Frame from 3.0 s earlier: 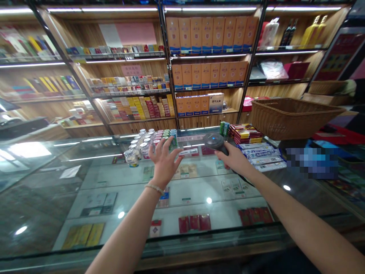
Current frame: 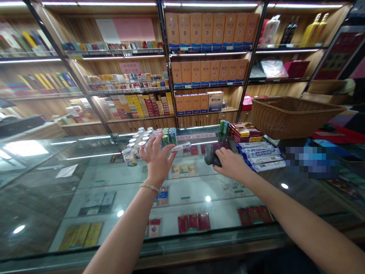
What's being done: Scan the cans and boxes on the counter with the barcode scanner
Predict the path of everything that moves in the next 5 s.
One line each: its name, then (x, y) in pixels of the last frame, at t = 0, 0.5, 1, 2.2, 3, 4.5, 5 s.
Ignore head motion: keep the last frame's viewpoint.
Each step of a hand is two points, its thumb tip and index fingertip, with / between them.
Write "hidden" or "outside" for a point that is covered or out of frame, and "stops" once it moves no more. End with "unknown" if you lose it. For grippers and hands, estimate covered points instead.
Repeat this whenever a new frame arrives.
dark gray handheld barcode scanner: (214, 157) (211, 164) stops
small pink and white mint tin: (181, 147) (182, 147) (184, 149) (185, 148) (187, 155) (177, 156) (161, 156)
left hand: (175, 151)/(174, 148) (175, 151)/(175, 149) (177, 153)/(176, 149) (180, 151)/(179, 147) (183, 154)/(181, 153) (163, 150)/(173, 154) (158, 158)/(158, 154)
right hand: (216, 164)/(217, 158) (210, 165)/(216, 148) (202, 149)/(204, 137) (192, 152)/(192, 150) (191, 157)/(190, 150) (179, 153)/(180, 153) (164, 152)/(164, 151)

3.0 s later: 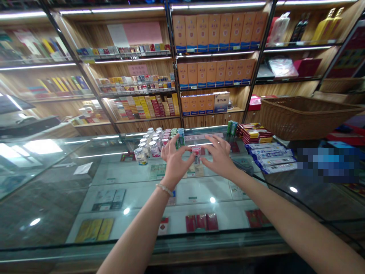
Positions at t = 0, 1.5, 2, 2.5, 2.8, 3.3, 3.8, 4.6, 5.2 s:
small pink and white mint tin: (197, 155) (187, 155) (172, 155) (165, 152) (164, 152) (165, 153) (165, 152) (164, 150) (164, 146)
left hand: (193, 153)/(191, 152) (175, 149)/(183, 153) (168, 157)/(169, 153) (161, 159)/(162, 153) (161, 161)/(162, 151) (155, 155)/(160, 146) (154, 155)/(161, 148) (154, 157)/(161, 147) (155, 155)/(156, 138)
right hand: (201, 156)/(200, 150) (189, 153)/(190, 152) (174, 151)/(174, 150) (167, 150)/(167, 150) (167, 149)/(167, 148) (168, 157)/(167, 146) (171, 157)/(167, 147) (171, 155)/(167, 145) (168, 154)/(167, 142)

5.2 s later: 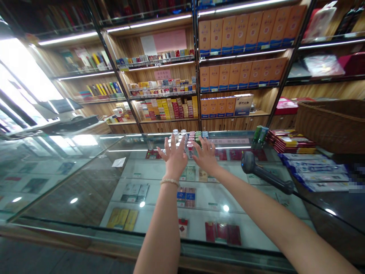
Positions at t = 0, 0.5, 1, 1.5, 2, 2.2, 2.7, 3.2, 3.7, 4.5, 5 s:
left hand: (182, 154)/(184, 138) (188, 145)/(184, 131) (211, 149)/(208, 134) (224, 157)/(224, 145) (222, 157)/(222, 145) (222, 158)/(222, 145) (222, 158)/(222, 146) (223, 159)/(225, 147) (222, 157)/(224, 146) (223, 158)/(227, 148) (223, 158)/(228, 148)
right hand: (193, 155)/(193, 142) (197, 147)/(198, 132) (234, 146)/(235, 129) (253, 151)/(255, 138) (256, 152)/(256, 139) (255, 154)/(255, 141) (258, 148)/(259, 137) (265, 142)/(266, 133) (270, 135)/(273, 127) (259, 129)/(265, 124) (262, 128)/(265, 126)

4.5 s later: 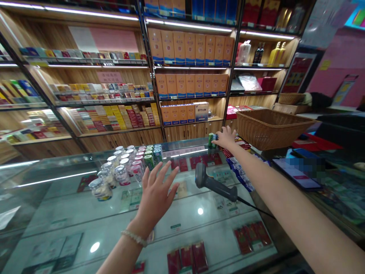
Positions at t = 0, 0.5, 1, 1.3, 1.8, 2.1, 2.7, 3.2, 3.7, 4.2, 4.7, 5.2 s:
small green mint tin with blue lid: (215, 139) (215, 140) (215, 148) (216, 154) (216, 162) (215, 159) (193, 164) (191, 187) (191, 189) (191, 187) (186, 181) (188, 180)
left hand: (174, 183)/(178, 169) (175, 183)/(179, 169) (175, 183)/(179, 170) (176, 183)/(180, 170) (177, 184)/(181, 171) (178, 185)/(181, 171) (178, 186)/(180, 172) (178, 186)/(178, 177) (185, 187)/(183, 177) (189, 186)/(187, 184) (182, 179)/(179, 178) (180, 178)/(177, 181)
right hand: (212, 140)/(217, 134) (214, 138)/(217, 136) (216, 147)/(216, 144) (216, 153)/(216, 150) (217, 161)/(216, 157) (216, 157)/(214, 153) (194, 162)/(193, 155) (191, 188)/(190, 181) (194, 192)/(190, 179) (197, 193)/(195, 180) (189, 191)/(195, 184) (195, 186)/(195, 178)

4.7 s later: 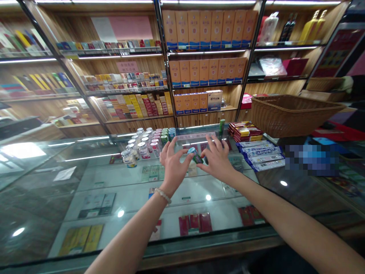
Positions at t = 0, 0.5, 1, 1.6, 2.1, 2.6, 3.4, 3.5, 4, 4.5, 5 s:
dark gray handheld barcode scanner: hidden hidden hidden hidden hidden hidden (214, 157) (214, 157) (213, 152) (206, 156) (206, 158)
small green mint tin with blue lid: (195, 156) (197, 155) (196, 156) (195, 159) (195, 158) (195, 158) (188, 158) (189, 157) (188, 154) (180, 150) (180, 150)
left hand: (191, 153)/(189, 152) (190, 152)/(187, 155) (190, 156)/(185, 153) (187, 162)/(189, 157) (189, 163)/(189, 158) (190, 163)/(188, 158) (187, 160)/(185, 158) (187, 161)/(185, 158) (183, 159)/(181, 156) (175, 156)/(174, 153) (174, 155)/(173, 153)
right hand: (197, 164)/(203, 159) (203, 160)/(203, 154) (204, 160)/(203, 154) (203, 163)/(202, 157) (203, 160)/(203, 155) (202, 160)/(203, 156) (215, 169)/(217, 149) (216, 170)/(217, 155) (215, 161)/(216, 154) (204, 167)/(202, 161) (205, 169)/(204, 164)

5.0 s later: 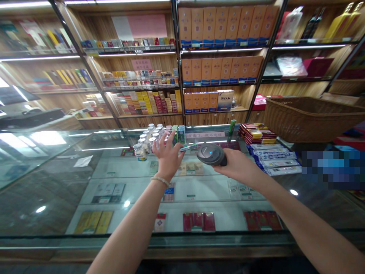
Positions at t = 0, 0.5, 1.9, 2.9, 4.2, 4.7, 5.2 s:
small green mint tin with blue lid: (189, 147) (189, 147) (191, 149) (196, 150) (199, 159) stops
left hand: (183, 151)/(182, 149) (183, 151)/(183, 149) (185, 153)/(185, 150) (190, 154)/(189, 149) (196, 158)/(194, 156) (197, 160)/(195, 156) (181, 153)/(177, 140)
right hand: (214, 167)/(213, 162) (215, 168)/(216, 165) (220, 166)/(221, 158) (211, 156)/(212, 145) (206, 155)/(204, 152) (204, 157)/(203, 153) (199, 159)/(201, 154)

